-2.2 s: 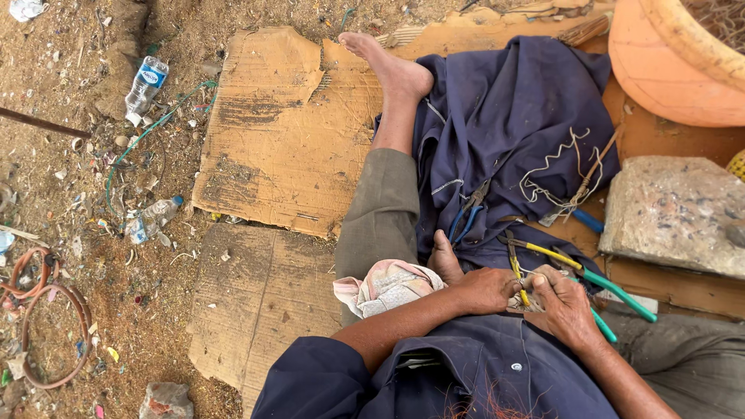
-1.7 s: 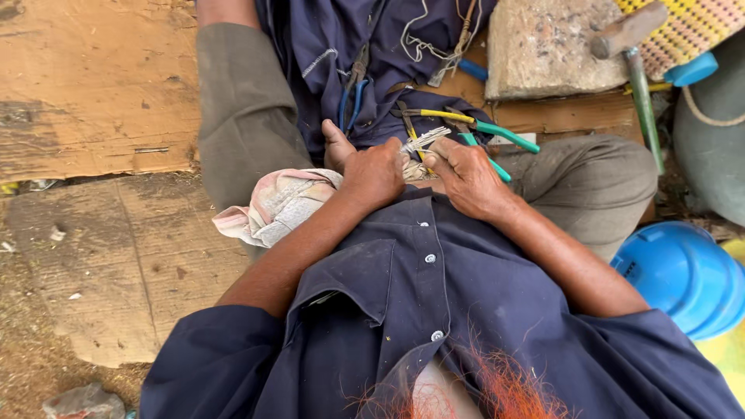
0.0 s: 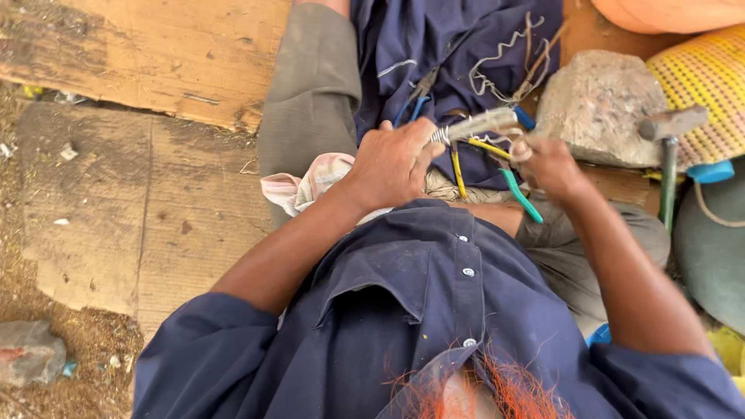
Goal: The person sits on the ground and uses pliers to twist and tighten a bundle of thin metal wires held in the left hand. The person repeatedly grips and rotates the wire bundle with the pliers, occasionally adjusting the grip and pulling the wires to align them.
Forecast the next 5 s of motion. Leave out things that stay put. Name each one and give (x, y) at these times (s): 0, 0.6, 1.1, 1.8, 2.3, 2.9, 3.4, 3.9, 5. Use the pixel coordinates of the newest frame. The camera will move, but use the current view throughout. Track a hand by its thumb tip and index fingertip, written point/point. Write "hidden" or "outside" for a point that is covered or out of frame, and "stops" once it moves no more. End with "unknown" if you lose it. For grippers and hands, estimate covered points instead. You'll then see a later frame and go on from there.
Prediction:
coil-wrapped bundle of silver wires: (466, 128) (450, 114) (458, 140) (437, 137) (402, 142) (419, 143) (420, 145) (413, 144) (422, 148)
left hand: (439, 149)/(424, 144) (430, 135)/(417, 132) (436, 162)/(423, 159) (410, 157)/(415, 182) (384, 153)/(402, 180) (407, 175)/(412, 185) (421, 187)/(419, 170) (413, 176)/(414, 168) (403, 174)/(406, 192)
right hand: (516, 148)/(514, 156) (558, 190)/(568, 197) (617, 129)/(629, 142) (567, 115)/(573, 102) (474, 156)/(475, 141) (429, 179)/(429, 143) (441, 181)/(436, 155) (458, 177)/(451, 159) (463, 187)/(475, 125)

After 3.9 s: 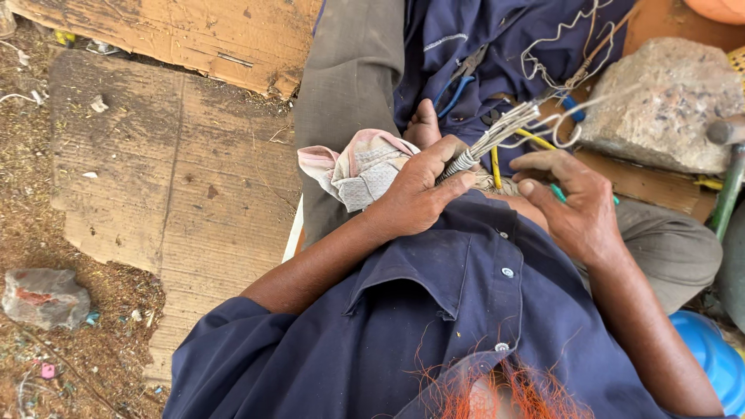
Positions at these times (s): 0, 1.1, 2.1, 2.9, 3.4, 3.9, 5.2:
coil-wrapped bundle of silver wires: (483, 144) (487, 149) (492, 180) (498, 185) (496, 186) (495, 170) (451, 121)
left hand: (476, 178)/(478, 169) (463, 172)/(460, 191) (469, 189)/(464, 213) (480, 197)/(473, 205) (477, 207)/(480, 193) (468, 195)/(453, 182) (446, 141)/(451, 154)
right hand: (520, 185)/(517, 164) (524, 196)/(553, 133) (540, 221)/(555, 221) (569, 218)/(571, 210) (571, 219)/(568, 207) (528, 212)/(554, 206) (562, 190)/(578, 168)

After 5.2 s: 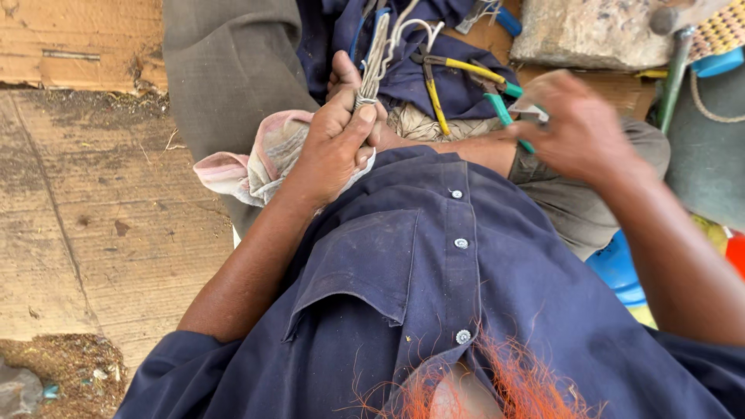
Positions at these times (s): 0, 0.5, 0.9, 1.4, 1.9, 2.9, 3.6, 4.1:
coil-wrapped bundle of silver wires: (370, 79) (370, 87) (379, 86) (406, 95) (443, 106) (432, 89) (437, 23) outside
green-handled pliers: (503, 105) (510, 101) (501, 89) (523, 157) (492, 169) (484, 161) (459, 140) (460, 121)
left hand: (371, 105)/(381, 117) (362, 106)/(373, 123) (367, 114)/(391, 109) (387, 127)/(399, 96) (404, 131)/(425, 91) (400, 108)/(411, 82) (403, 70)/(439, 57) (406, 44)/(453, 51)
right hand: (509, 126)/(522, 98) (482, 111)/(504, 80) (517, 120)/(531, 108) (544, 202)/(535, 201) (528, 220)/(502, 198) (505, 234)/(518, 226) (444, 209)/(456, 207) (436, 187)/(448, 183)

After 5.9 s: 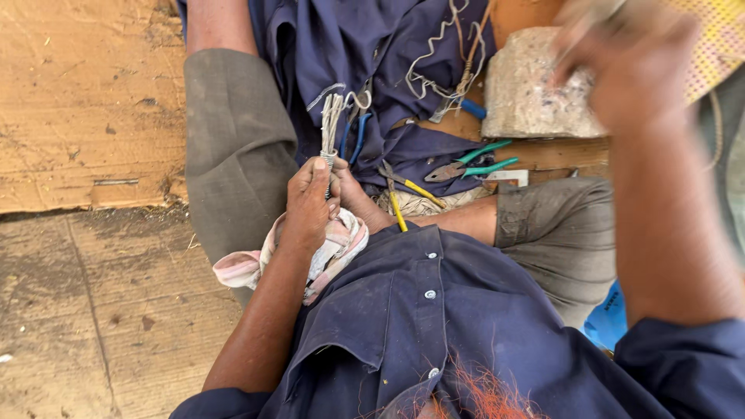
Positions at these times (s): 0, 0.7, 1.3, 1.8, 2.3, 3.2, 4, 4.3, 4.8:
kinked loose silver wire: (436, 56) (437, 50) (448, 50) (499, 50) (482, 78) hidden hidden hidden hidden
twisted bunch of copper wires: (471, 58) (471, 58) (487, 48) (459, 129) (438, 143) (436, 156) (436, 156) (436, 156) (447, 137)
right hand: (586, 30)/(600, 21) (428, 98)/(429, 79) (444, 89)/(446, 82) (508, 62)/(515, 52) (516, 54)/(519, 61) unknown

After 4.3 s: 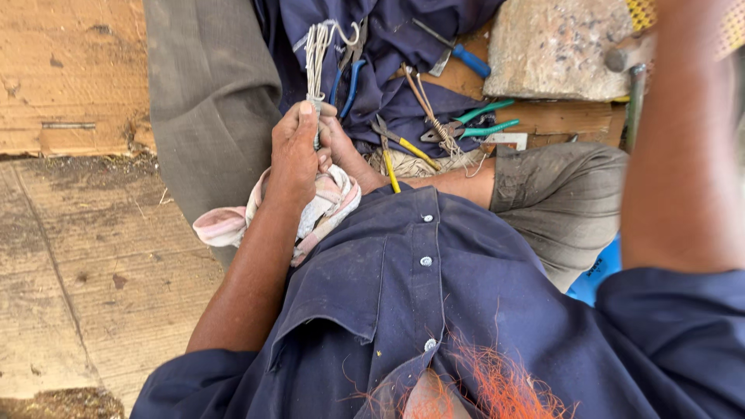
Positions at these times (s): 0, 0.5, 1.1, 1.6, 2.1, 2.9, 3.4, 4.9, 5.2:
coil-wrapped bundle of silver wires: (314, 84) (315, 82) (315, 83) (332, 82) (372, 105) (410, 131) (412, 143) (396, 148) (393, 146)
green-handled pliers: (466, 127) (466, 127) (466, 127) (466, 127) (466, 127) (466, 127) (482, 126) (454, 126) (455, 125)
twisted bunch of copper wires: (433, 116) (444, 90) (485, 14) (505, 46) stops
left hand: (306, 103)/(331, 112) (307, 101)/(333, 111) (305, 104)/(331, 113) (324, 105)/(344, 115) (357, 126)/(383, 133) (391, 167)/(396, 150) (404, 177)/(395, 150) (380, 176)/(375, 159) (385, 175)/(375, 155)
right hand: (520, 18)/(521, 13) (448, 64)/(449, 71) outside (458, 138)/(466, 124) (426, 163)/(430, 147) (430, 156)/(435, 138) (445, 145)/(452, 122) (453, 128)/(469, 130) (450, 127)/(469, 133)

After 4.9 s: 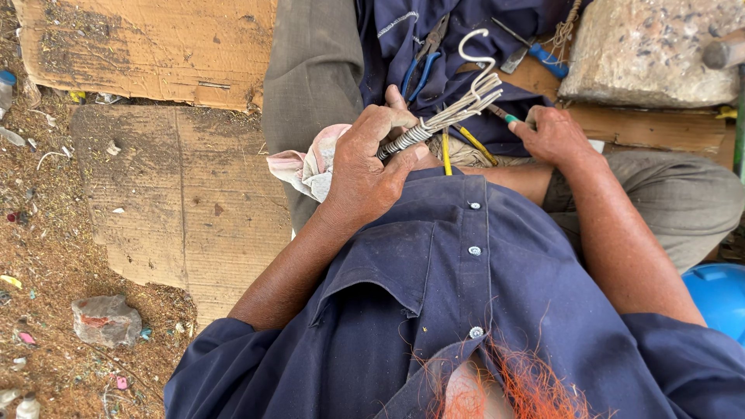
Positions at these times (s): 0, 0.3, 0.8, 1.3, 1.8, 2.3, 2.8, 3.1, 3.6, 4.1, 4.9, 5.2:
coil-wrapped bundle of silver wires: (436, 122) (434, 120) (420, 100) (417, 107) (408, 104) (406, 108) (406, 60) (424, 44) (420, 37) (433, 55) (442, 80) (439, 79)
yellow-handled wire cutters: (456, 140) (456, 140) (456, 140) (456, 140) (456, 140) (453, 136) (455, 129) (442, 137) (445, 131) (482, 134) (477, 150) (472, 151)
left hand: (417, 149)/(413, 130) (422, 148)/(414, 127) (398, 125)/(424, 127) (394, 118)/(431, 132) (390, 116)/(424, 117) (387, 125)/(419, 127) (395, 62)/(422, 69) (409, 47)/(437, 62) (399, 37)/(436, 52) (416, 82)/(451, 75) (421, 103)/(453, 90) (420, 105)/(451, 91)
right hand: (511, 126)/(530, 130) (508, 124)/(529, 134) (517, 134)/(528, 138) (508, 156)/(525, 146) (485, 135)/(501, 128) (454, 163)/(465, 149) (470, 147)/(448, 141) (455, 137)/(447, 156) (443, 183)/(425, 166) (464, 172)/(475, 183) (462, 190)/(476, 190) (462, 192)/(475, 190)

